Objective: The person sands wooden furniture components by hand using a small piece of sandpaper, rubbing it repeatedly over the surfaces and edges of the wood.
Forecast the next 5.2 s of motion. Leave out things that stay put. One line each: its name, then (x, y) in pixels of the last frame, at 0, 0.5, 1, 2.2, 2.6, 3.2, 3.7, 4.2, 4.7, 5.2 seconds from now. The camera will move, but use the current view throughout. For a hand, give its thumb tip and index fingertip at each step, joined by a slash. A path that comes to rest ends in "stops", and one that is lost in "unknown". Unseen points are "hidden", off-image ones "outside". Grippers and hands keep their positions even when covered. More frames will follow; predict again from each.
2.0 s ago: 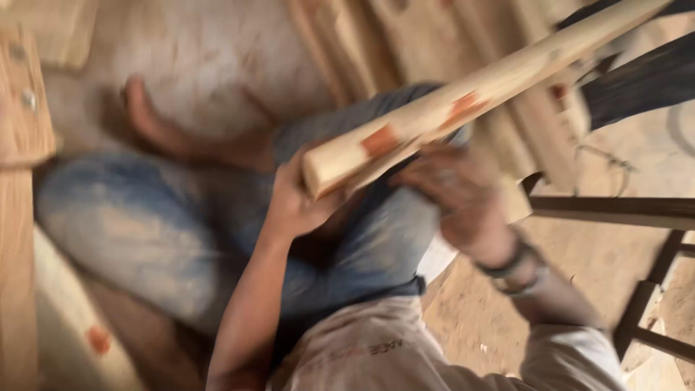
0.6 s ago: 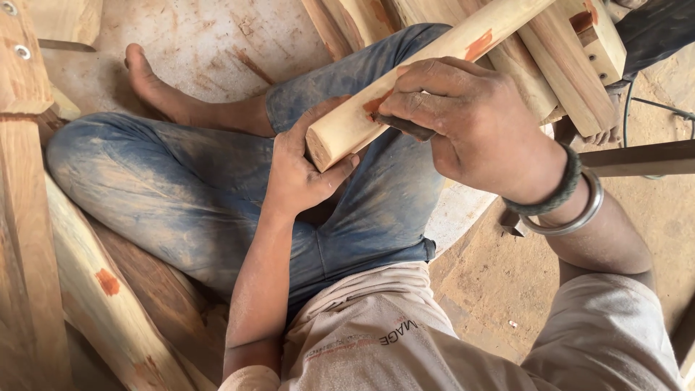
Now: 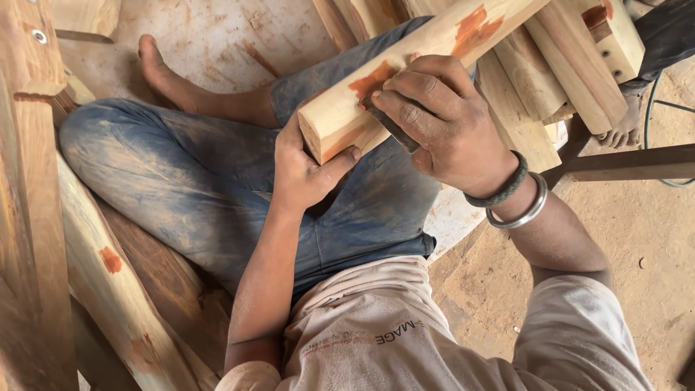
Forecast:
long wooden plank with orange filler patches: (472, 30) (475, 37) (360, 111) (300, 147) (295, 135) (313, 138) (312, 135) (311, 134) (310, 125) (307, 134)
small metal scraper blade with orange filler: (391, 125) (401, 154) (462, 133) hidden (407, 93) (398, 53) (395, 64) (394, 82) (401, 87) (416, 109)
left hand: (355, 150)/(336, 102) (355, 154)/(331, 113) (251, 234)/(246, 229) (200, 238)/(149, 216) (183, 228)/(143, 207) (210, 239)/(169, 216) (205, 233)/(175, 222) (202, 230)/(172, 212) (196, 218)/(167, 198) (198, 229)/(166, 205)
right hand: (394, 123)/(376, 96) (409, 151)/(394, 129) (460, 140)/(463, 119) unknown

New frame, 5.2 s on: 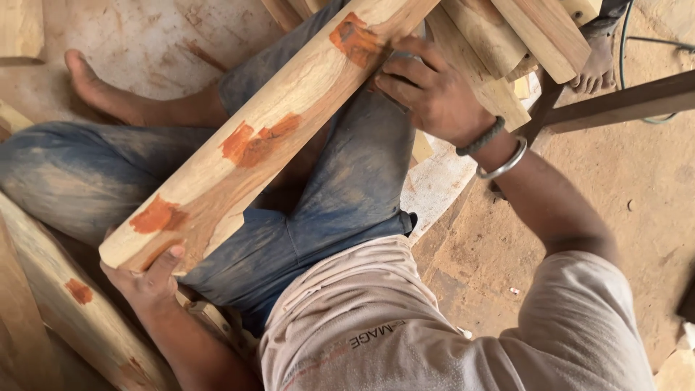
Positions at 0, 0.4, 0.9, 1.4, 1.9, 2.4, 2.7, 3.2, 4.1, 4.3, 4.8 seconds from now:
long wooden plank with orange filler patches: (277, 125) (262, 117) (257, 109) (261, 117) (255, 108) (269, 110) (284, 102) (295, 98) (294, 99) (315, 51) (303, 86)
small metal scraper blade with orange filler: (389, 85) (428, 46) (366, 54) (371, 31) (361, 70) (366, 88) outside outside (609, 22) outside (384, 19)
left hand: (174, 245)/(135, 224) (159, 241)/(115, 225) (154, 238)/(112, 222) (165, 243)/(121, 227) (157, 238)/(125, 218) (154, 249)/(125, 227) (164, 235)/(143, 228) (177, 227)/(156, 208) (162, 227)/(148, 203) (191, 204)/(161, 184) (196, 214)/(163, 196)
right hand: (394, 83)/(378, 73) (440, 49)/(431, 29) (387, 66)/(375, 34) (385, 40)/(363, 12) (381, 88)/(351, 52) (382, 91)/(356, 63) outside outside (573, 35)/outside outside (391, 37)/(371, 5)

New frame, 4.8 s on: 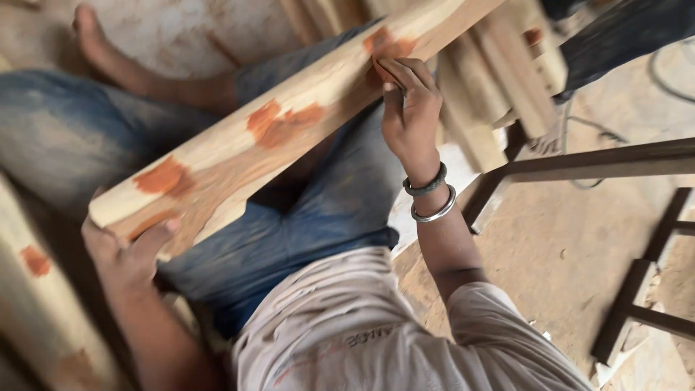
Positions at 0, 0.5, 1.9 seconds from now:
long wooden plank with orange filler patches: (304, 114) (284, 115) (262, 192)
small metal scraper blade with orange filler: (389, 72) (363, 120) (347, 236)
left hand: (176, 221)/(143, 198) (155, 229)/(119, 206) (279, 221)/(242, 156)
right hand: (392, 86)/(381, 59) (379, 127)/(374, 117) (356, 235)/(339, 238)

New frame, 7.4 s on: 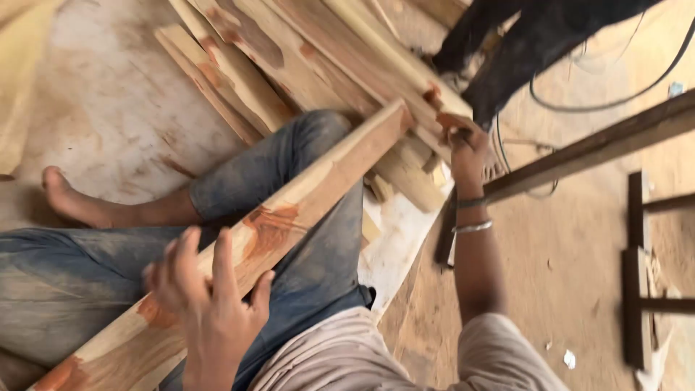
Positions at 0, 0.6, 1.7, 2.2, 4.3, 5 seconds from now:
long wooden plank with orange filler patches: (239, 261) (231, 249) (239, 250) (245, 242) (245, 246) (197, 274)
small metal scraper blade with orange filler: (454, 126) (480, 102) (455, 109) (372, 194) hidden (325, 230)
left hand: (271, 276)/(215, 240) (252, 271)/(195, 251) (265, 260)/(221, 228) (268, 257)/(222, 231) (263, 258)/(219, 237) (287, 341)/(265, 332)
right hand: (452, 128)/(445, 116) (477, 111)/(484, 104) (458, 122)/(465, 111) (374, 186)/(360, 183) (376, 148)/(369, 142) (327, 233)/(311, 228)

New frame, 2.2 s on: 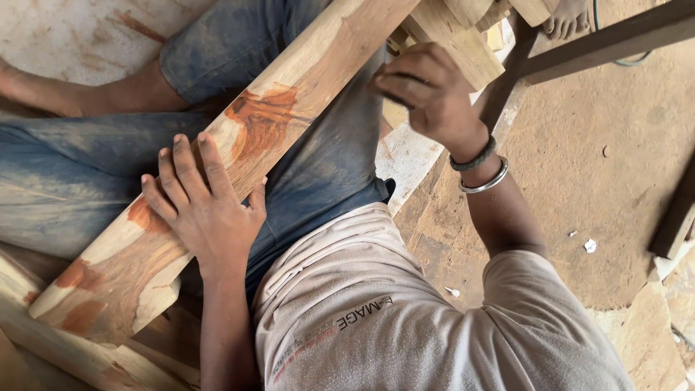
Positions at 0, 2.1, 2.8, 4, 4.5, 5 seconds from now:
long wooden plank with orange filler patches: (233, 152) (232, 158) (172, 196) (172, 196) (177, 207) (194, 196)
small metal scraper blade with orange filler: (396, 92) hidden (333, 140) (299, 200) (297, 180) (323, 145)
left hand: (264, 170)/(202, 137) (259, 171)/(200, 144) (291, 262)/(266, 251) (280, 231)/(272, 233) (235, 217)/(236, 193) (232, 192)/(234, 175)
right hand: (400, 82)/(383, 76) (407, 23)/(398, 11) (335, 143)/(315, 137) (298, 201)/(293, 190) (300, 181)/(293, 182) (327, 151)/(316, 145)

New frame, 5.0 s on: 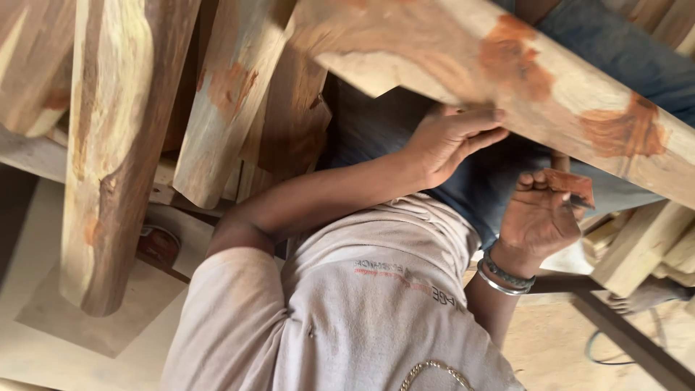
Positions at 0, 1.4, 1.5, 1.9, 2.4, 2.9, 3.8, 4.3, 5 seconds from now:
long wooden plank with orange filler patches: (548, 98) (678, 88) (671, 79) (649, 85) (631, 98) (646, 72) outside (603, 108) (588, 99)
small metal scraper blade with orange filler: (569, 187) (441, 77) (448, 83) (434, 49) (468, 98) (441, 102) (459, 29) (524, 0) (453, 37)
left hand: (497, 117)/(497, 109) (550, 15)/(509, 16) (539, 15)/(500, 19) (497, 26)/(491, 32) (508, 47)/(493, 53) (493, 17)/(488, 34) (584, 80)/(578, 99) (478, 164)/(484, 169) (398, 68)/(421, 20)
right hand: (564, 192)/(565, 180) (468, 84)/(454, 59) (468, 86)/(459, 63) (478, 60)/(444, 42) (476, 102)/(466, 85) (449, 107)/(441, 90) (484, 35)/(459, 14) (535, 8)/outside (465, 52)/(425, 24)

